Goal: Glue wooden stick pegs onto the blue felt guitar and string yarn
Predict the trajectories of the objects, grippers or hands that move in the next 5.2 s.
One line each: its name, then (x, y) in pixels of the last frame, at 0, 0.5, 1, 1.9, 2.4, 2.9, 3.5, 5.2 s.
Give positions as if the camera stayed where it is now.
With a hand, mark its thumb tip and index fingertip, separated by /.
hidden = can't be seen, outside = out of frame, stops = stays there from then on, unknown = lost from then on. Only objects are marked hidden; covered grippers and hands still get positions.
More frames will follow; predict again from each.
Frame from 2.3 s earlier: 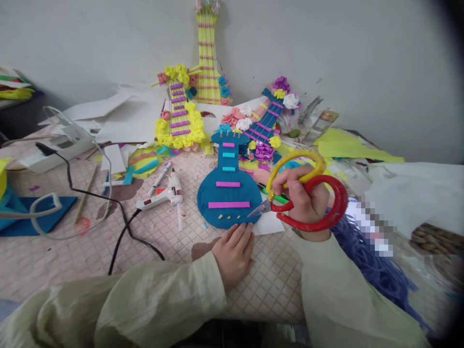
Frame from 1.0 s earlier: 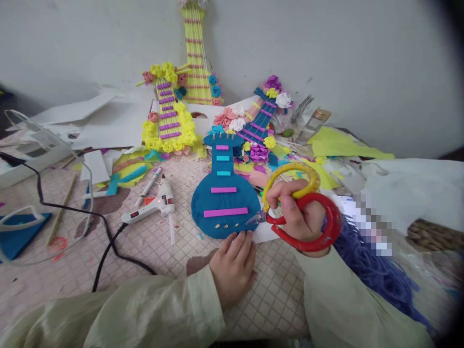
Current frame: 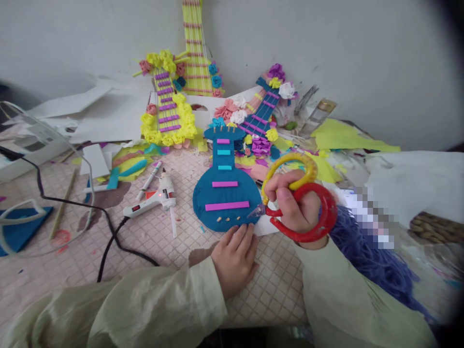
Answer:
red and yellow scissors: (291, 200) (297, 200) (301, 196) (309, 190) (307, 192) (305, 193) (298, 195) (319, 174)

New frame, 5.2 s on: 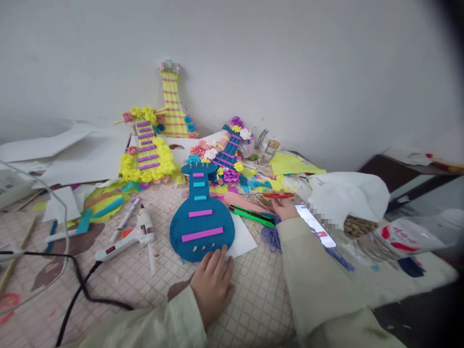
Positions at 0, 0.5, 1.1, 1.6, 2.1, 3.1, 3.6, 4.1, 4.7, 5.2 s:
red and yellow scissors: (278, 195) (275, 203) stops
small wooden peg: hidden hidden hidden hidden hidden (238, 239) (232, 245) stops
left hand: (234, 285)/(233, 260) (232, 285)/(233, 261) (212, 304)/(235, 282) (189, 293)/(202, 279) (198, 267)/(197, 264) (242, 288)/(241, 260) (238, 285)/(239, 264) stops
right hand: (275, 188)/(274, 184) (292, 197)/(285, 197) (251, 236)/(248, 224) (260, 228)/(257, 229) (254, 225)/(252, 223) (241, 238)/(236, 240) (237, 244)/(229, 246) stops

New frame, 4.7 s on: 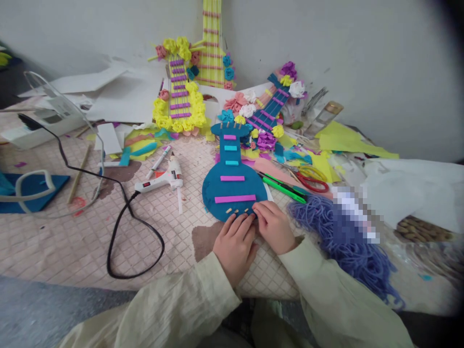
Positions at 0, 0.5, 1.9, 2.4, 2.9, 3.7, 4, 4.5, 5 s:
blue felt guitar: (233, 181) (233, 181) (231, 166) (234, 174) (249, 180) (234, 190) (238, 188) (246, 178) (251, 176)
small wooden peg: (254, 208) (255, 207) (245, 173) (256, 179) hidden hidden hidden hidden (313, 210)
left hand: (256, 243)/(259, 225) (256, 244)/(260, 227) (236, 196)/(236, 159) (251, 205)/(256, 175) (267, 223)/(274, 207) (247, 234)/(259, 236) (255, 235)/(267, 236) (266, 232)/(270, 215) (275, 285)/(281, 264)
right hand: (260, 210)/(251, 210) (258, 209)/(250, 210) (267, 183)/(266, 180) (269, 193)/(262, 187) (283, 224)/(293, 204) (259, 238)/(264, 226) (266, 239)/(271, 229) (278, 232)/(281, 219) (321, 224)/(300, 205)

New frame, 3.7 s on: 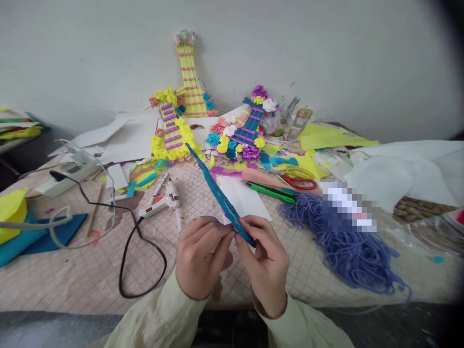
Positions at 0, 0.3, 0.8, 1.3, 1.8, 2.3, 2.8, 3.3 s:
blue felt guitar: (224, 202) (227, 199) (232, 190) (238, 187) (229, 182) (129, 163) (48, 166) (18, 171)
small wooden peg: hidden hidden hidden (284, 207) (263, 217) (152, 190) (74, 191) (46, 198)
left hand: (229, 237)/(236, 236) (234, 236)/(243, 235) (241, 231)/(242, 217) (258, 279)/(263, 260) (227, 232)/(228, 223) (101, 228)/(92, 211) (19, 233)/outside outside
right hand: (240, 239)/(238, 227) (246, 239)/(244, 228) (253, 230)/(252, 218) (291, 217)/(274, 204) (264, 238)/(258, 231) (158, 239)/(165, 239) (154, 199)/(154, 203) unknown

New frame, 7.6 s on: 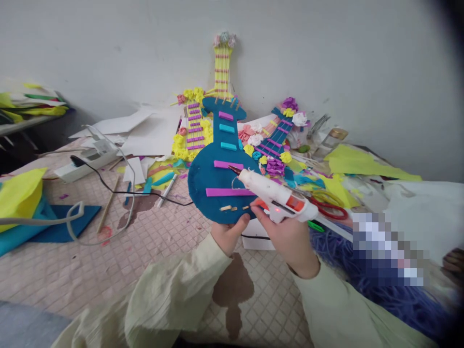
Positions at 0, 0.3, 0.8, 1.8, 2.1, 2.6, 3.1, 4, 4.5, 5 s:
blue felt guitar: (227, 168) (227, 171) (224, 166) (223, 164) (224, 159) (220, 162) (217, 163) (219, 170) stops
white hot glue gun: (277, 196) (354, 186) (341, 189) (316, 221) (303, 241) (300, 242) (294, 247) stops
small wooden peg: (257, 206) (256, 205) (246, 200) (245, 198) (248, 201) (246, 199) (247, 200) (250, 202) stops
left hand: (249, 214)/(250, 202) (249, 212)/(243, 197) (239, 203)/(220, 183) (237, 200)/(218, 184) (237, 203)/(218, 183) (235, 202)/(216, 183) (235, 206)/(213, 186) (237, 207)/(219, 186) (239, 209)/(223, 187) (237, 207)/(213, 186)
right hand: (255, 206)/(258, 204) (299, 193)/(301, 192) (313, 199)/(302, 192) (290, 225)/(285, 215) (281, 236)/(282, 231) (281, 238)/(281, 233) (282, 238)/(280, 237) stops

